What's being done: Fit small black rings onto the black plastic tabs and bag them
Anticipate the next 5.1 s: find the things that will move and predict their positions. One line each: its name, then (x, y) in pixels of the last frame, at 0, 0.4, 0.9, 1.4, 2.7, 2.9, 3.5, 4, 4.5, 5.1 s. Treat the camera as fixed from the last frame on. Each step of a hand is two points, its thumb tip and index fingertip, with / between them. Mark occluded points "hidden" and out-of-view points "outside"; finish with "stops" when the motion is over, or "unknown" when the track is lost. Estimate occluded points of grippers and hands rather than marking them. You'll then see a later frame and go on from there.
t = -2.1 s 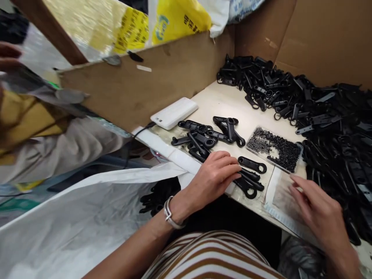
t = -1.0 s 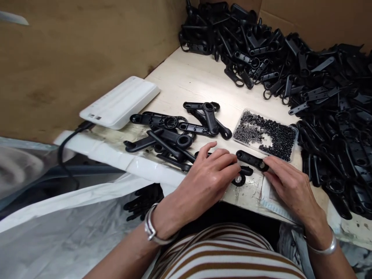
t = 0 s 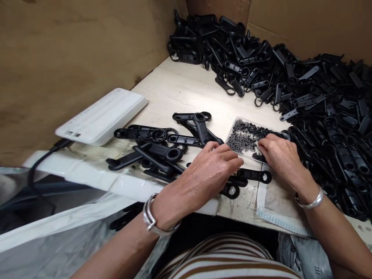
black plastic tab: (254, 176) (254, 176) (254, 176) (254, 176) hidden hidden hidden (258, 177) (259, 175) (264, 179)
small black ring: hidden (266, 151) (276, 150) hidden (267, 182) (267, 182) (265, 180) (277, 182) stops
left hand: (236, 166)/(240, 169) (257, 153)/(259, 160) (267, 158)/(266, 162) (251, 177)/(253, 172) (266, 187)/(271, 187) (265, 186)/(271, 187) (263, 183)/(270, 186) (254, 182)/(258, 179) (247, 179)/(249, 178) (252, 182)/(253, 185)
right hand: (263, 146)/(261, 150) (267, 152)/(269, 158) (279, 153)/(273, 153) (278, 154)/(276, 158) (270, 184)/(268, 184) (269, 182)/(267, 181) (270, 186)/(262, 183) (279, 185)/(276, 187) stops

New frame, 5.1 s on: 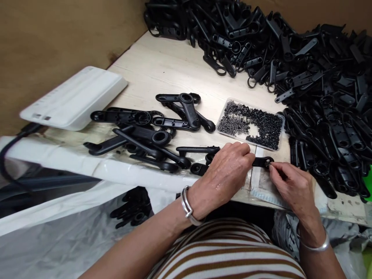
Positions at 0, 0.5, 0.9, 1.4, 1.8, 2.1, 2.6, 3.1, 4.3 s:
black plastic tab: (259, 162) (259, 161) (260, 161) (261, 161) (260, 161) (260, 161) (266, 161) (267, 161) (294, 153)
left hand: (246, 164)/(247, 167) (249, 163)/(248, 167) (251, 163)/(249, 168) (248, 163)/(250, 169) (244, 165)/(248, 171) (246, 163)/(246, 168) (254, 169)/(256, 169) (257, 171)/(258, 172) (226, 164)/(226, 172)
right hand: (272, 166)/(270, 168) (268, 167)/(266, 171) (267, 165)/(265, 174) (269, 162)/(269, 174) (274, 168)/(266, 173) (273, 166)/(269, 169) (271, 164)/(276, 153) (271, 163)/(272, 155) (298, 167)/(291, 156)

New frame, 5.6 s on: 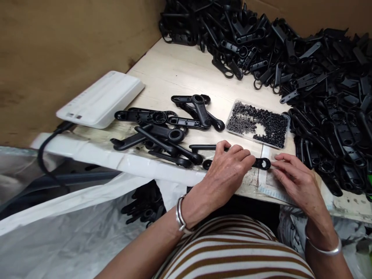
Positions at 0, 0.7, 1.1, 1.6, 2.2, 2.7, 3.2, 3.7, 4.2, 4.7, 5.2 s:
left hand: (248, 163)/(250, 167) (249, 165)/(249, 169) (250, 165)/(248, 171) (250, 165)/(248, 170) (234, 144)/(236, 151) (230, 125)/(236, 137) (239, 123)/(244, 134) (253, 125)/(253, 134) (274, 130)/(273, 134) (283, 139)/(279, 139) (288, 141)/(283, 141)
right hand: (276, 170)/(270, 165) (268, 169)/(263, 169) (268, 167)/(262, 171) (266, 168)/(262, 172) (266, 135)/(264, 139) (271, 133)/(272, 137) (278, 137)/(274, 140) (278, 140)/(274, 139) (278, 137)/(274, 132) (276, 139)/(276, 138) (276, 140)/(277, 139)

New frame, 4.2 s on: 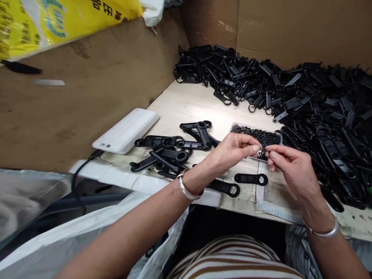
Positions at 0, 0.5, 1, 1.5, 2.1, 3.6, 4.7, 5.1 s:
small black ring: (266, 150) (263, 154) (264, 155) (264, 158) (263, 160) (263, 162) (260, 180) (261, 179)
left hand: (263, 149)/(263, 151) (268, 157)/(266, 156) (271, 158)/(269, 158) (269, 159)/(266, 158) (272, 162)/(267, 163) (266, 164)/(266, 164) (242, 183)/(249, 184) (242, 184)/(250, 183)
right hand: (268, 153)/(265, 149) (265, 157)/(266, 155) (265, 157)/(267, 156) (266, 159)/(266, 157) (265, 161)/(263, 161) (263, 162)/(262, 165) (262, 185)/(261, 192) (263, 182)/(263, 189)

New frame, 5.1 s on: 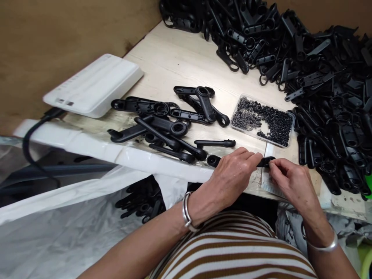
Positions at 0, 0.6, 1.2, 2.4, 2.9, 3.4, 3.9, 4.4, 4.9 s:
black plastic tab: (263, 162) (264, 162) (268, 160) (307, 158) (309, 149) (309, 149) hidden hidden hidden
black plastic tab: (214, 161) (214, 161) (214, 161) (239, 173) (246, 168) (251, 166) (245, 163) (259, 162) (267, 162)
left hand: (248, 165)/(257, 164) (251, 165)/(258, 166) (259, 163)/(265, 163) (240, 167)/(248, 166) (243, 161)/(241, 175) (244, 166)/(249, 168) (238, 166)/(244, 163) (253, 170)/(256, 161) (260, 166)/(261, 163)
right hand: (272, 165)/(270, 171) (272, 166)/(271, 175) (285, 165)/(284, 160) (317, 157)/(308, 137) (334, 127)/(322, 108) (325, 113)/(314, 116) (292, 159)/(283, 153) (276, 166)/(269, 155) (280, 164)/(275, 152)

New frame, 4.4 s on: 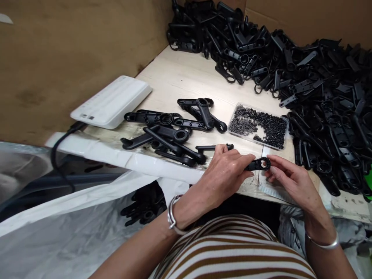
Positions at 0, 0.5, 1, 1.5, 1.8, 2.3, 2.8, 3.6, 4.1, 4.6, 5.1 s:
black plastic tab: (255, 164) (262, 163) (262, 162) (252, 164) (249, 162) stops
small black ring: hidden hidden hidden hidden hidden hidden (280, 139) (278, 147) (274, 145) (273, 149) (272, 149)
left hand: (249, 172)/(252, 163) (256, 168)/(257, 165) (258, 165)/(258, 165) (245, 168)/(247, 168) (239, 148)/(237, 157) (251, 127)/(251, 139) (249, 124)/(249, 135) (253, 126)/(252, 135) (268, 143)/(266, 146) (275, 150)/(272, 154) (274, 151)/(273, 155)
right hand: (271, 167)/(265, 157) (274, 165)/(270, 154) (271, 162)/(271, 157) (271, 166)/(267, 160) (276, 143)/(271, 143) (265, 135)/(266, 138) (282, 138)/(281, 142) (280, 147)/(277, 148) (277, 147)/(275, 145) (275, 151)/(274, 148) (273, 152)/(273, 148)

